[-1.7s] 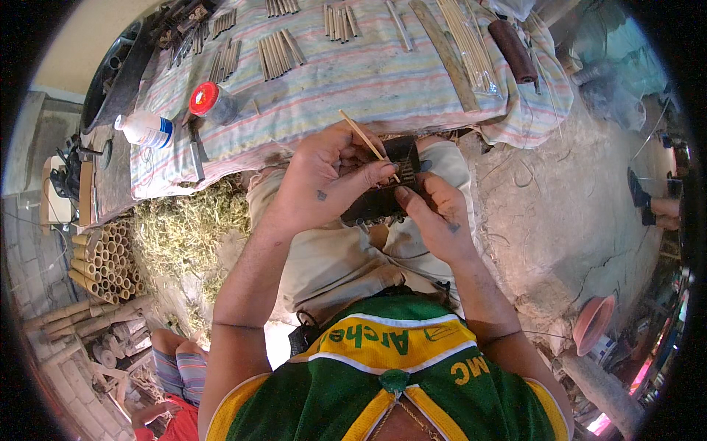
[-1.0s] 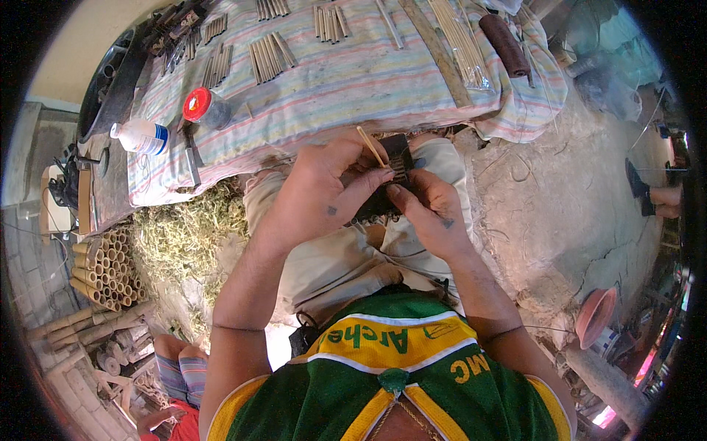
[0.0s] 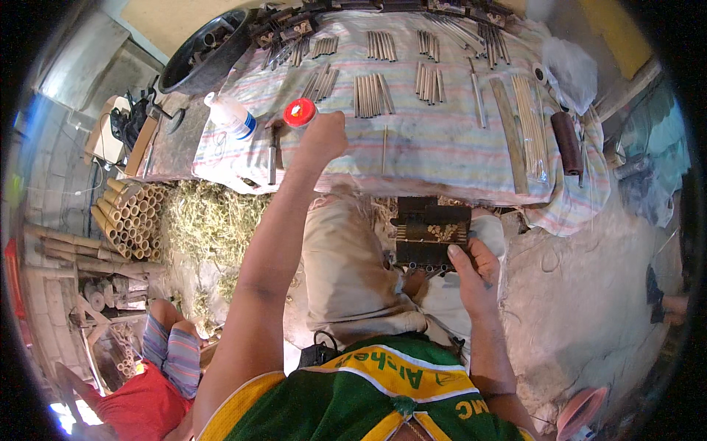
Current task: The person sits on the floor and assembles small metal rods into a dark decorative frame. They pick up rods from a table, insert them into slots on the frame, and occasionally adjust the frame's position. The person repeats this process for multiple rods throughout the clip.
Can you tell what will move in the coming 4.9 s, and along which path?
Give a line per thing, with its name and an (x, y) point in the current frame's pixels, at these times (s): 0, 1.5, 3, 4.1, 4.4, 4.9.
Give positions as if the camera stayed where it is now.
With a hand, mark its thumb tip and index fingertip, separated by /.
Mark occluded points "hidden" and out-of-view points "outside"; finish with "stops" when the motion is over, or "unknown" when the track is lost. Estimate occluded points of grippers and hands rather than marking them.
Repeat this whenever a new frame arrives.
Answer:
dark bamboo pagoda wind chime with metal tubes: (432, 233) (440, 232) (436, 229) (449, 218) (447, 220) (437, 223)
short wooden sliver: hidden (280, 103) (325, 116) (461, 236) (460, 241) (379, 172)
left hand: (339, 131)/(336, 127) (280, 106)/(274, 98) (320, 123)/(316, 118) (443, 239)/(439, 230) (441, 244)/(436, 235) (440, 258)/(443, 249)

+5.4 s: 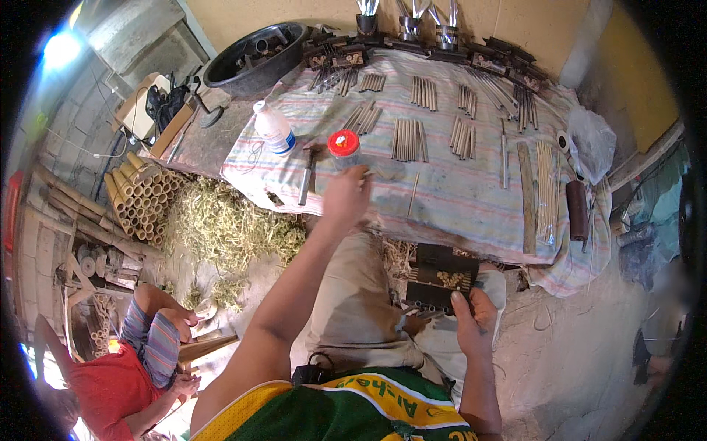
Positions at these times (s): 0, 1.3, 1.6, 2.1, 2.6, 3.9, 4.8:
dark bamboo pagoda wind chime with metal tubes: (442, 278) (471, 262) (472, 263) (469, 265) (464, 266) (469, 220) (463, 208)
small hammer with metal handle: (306, 174) (452, 283) (449, 287) (300, 192) (313, 166) (308, 175) (308, 175)
short wooden sliver: (368, 173) hidden hidden hidden hidden (384, 171) (384, 171)
left hand: (366, 179)/(360, 168) (426, 305)/(427, 284) (427, 306)/(429, 287) (314, 224)/(313, 214) (333, 183)/(327, 176) (380, 227)/(383, 217) (354, 218)/(354, 212)
right hand: (458, 292)/(456, 299) (479, 285)/(475, 280) (480, 286)/(475, 286) (480, 285)/(476, 282) (475, 286)/(471, 284) (498, 235)/(491, 234) (487, 232)/(484, 226)

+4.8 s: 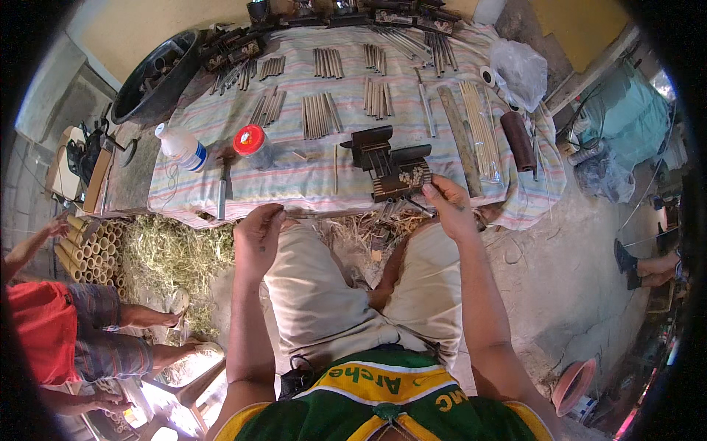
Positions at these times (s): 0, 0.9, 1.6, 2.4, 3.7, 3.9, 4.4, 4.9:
dark bamboo pagoda wind chime with metal tubes: (392, 169) (417, 145) (395, 143) (402, 133) stops
knife with metal tube handle: (425, 104) (425, 104) (425, 104) (425, 104) (366, 95) (361, 105) (363, 116) (380, 118)
left hand: (280, 214)/(278, 206) (315, 216)/(316, 209) (320, 215)/(321, 208) (324, 242)/(326, 235) (360, 100)/(367, 89) (356, 103)/(367, 93) (358, 110)/(370, 104) (376, 111)/(385, 106)
right hand: (425, 187)/(420, 181) (446, 173)/(436, 165) (429, 138)/(422, 143) (431, 115)/(437, 113) (429, 131)/(423, 127) (427, 127)/(423, 122) (427, 131)/(425, 129) (430, 129)/(430, 123)

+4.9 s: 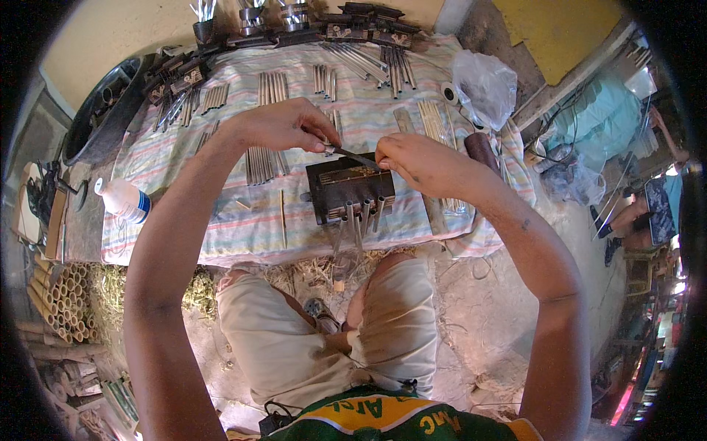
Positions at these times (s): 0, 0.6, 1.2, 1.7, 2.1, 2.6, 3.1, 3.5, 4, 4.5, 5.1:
dark bamboo pagoda wind chime with metal tubes: (350, 189) (350, 189) (350, 189) (350, 189) (350, 189) (350, 189) (350, 189) (350, 189) (350, 189) (374, 210) (376, 209)
knife with metal tube handle: (331, 149) (355, 157) (320, 144) (352, 159) (288, 133) (283, 183) (399, 179) (421, 157) (388, 150) stops
left hand: (323, 152)/(334, 143) (345, 162)/(357, 155) (315, 150)/(326, 141) (345, 164)/(358, 156) (296, 127)/(293, 104) (286, 163)/(282, 149) (411, 195)/(388, 136) (351, 238)/(348, 208) (312, 312)/(317, 304) (319, 300)/(321, 290) (312, 294)/(316, 288)
right hand: (386, 169)/(386, 162) (383, 163)/(385, 158) (382, 159)/(383, 155) (390, 166)/(390, 160) (421, 142)/(414, 144) (469, 260)/(464, 264) (446, 267)/(437, 259) (425, 213)/(421, 219) (409, 182)/(408, 178) (373, 165)/(371, 173) (372, 159)/(362, 175)

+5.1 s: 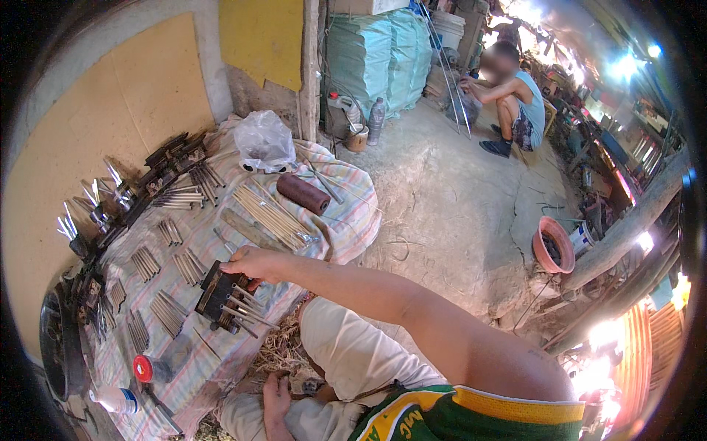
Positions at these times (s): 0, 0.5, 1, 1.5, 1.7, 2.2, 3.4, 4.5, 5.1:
dark bamboo pagoda wind chime with metal tubes: (225, 297) (226, 297) (207, 274) (193, 237) (177, 244) (123, 205) (63, 120) hidden (66, 102)
left hand: (284, 379)/(283, 374) (283, 373)/(279, 369) (275, 379)/(276, 379) (136, 302)/(153, 300) (137, 263)/(167, 270) (105, 233)/(122, 229) (38, 154)/(52, 132) (52, 153)/(58, 155) (84, 168)/(81, 154)
right hand: (219, 265)/(226, 279) (214, 269)/(219, 283) (235, 261)/(235, 268) (246, 233)/(236, 237) (246, 245)/(234, 237) (209, 204)/(189, 189) (280, 181)/(256, 166) (117, 144)/(130, 87) (151, 124)/(157, 104)

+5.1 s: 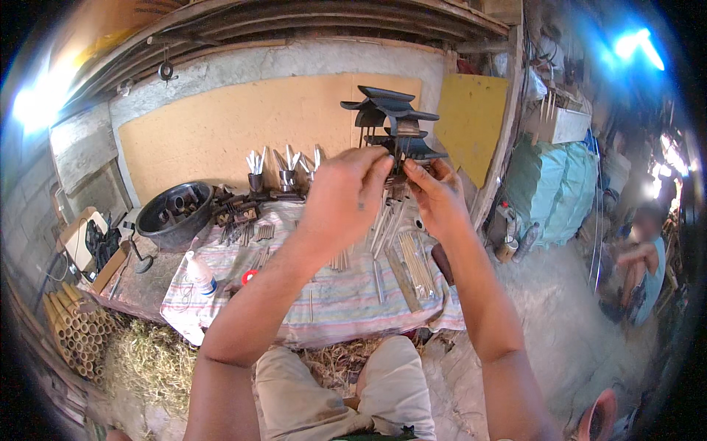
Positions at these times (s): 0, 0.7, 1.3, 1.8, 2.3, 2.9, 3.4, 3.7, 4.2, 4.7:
dark bamboo pagoda wind chime with metal tubes: (395, 132) (416, 125) (416, 137) (418, 157) (375, 216) (384, 233) (387, 233) (390, 253) (385, 260) (390, 260)
left hand: (388, 162)/(382, 153) (349, 166)/(342, 166) (383, 147)/(377, 144) (396, 166)/(387, 155) (349, 232)/(349, 228) (323, 279)/(325, 275) (306, 269)/(312, 266) (321, 262)/(321, 268) (351, 254)/(358, 266) (362, 249)/(366, 261)
right hand: (411, 164)/(412, 155) (447, 140)/(434, 133) (447, 148)/(429, 137) (448, 166)/(432, 158) (412, 231)/(404, 217) (413, 233)/(405, 232) (416, 250)/(408, 240) (417, 276)/(409, 260) (412, 281)/(405, 268) (416, 274)/(406, 268)

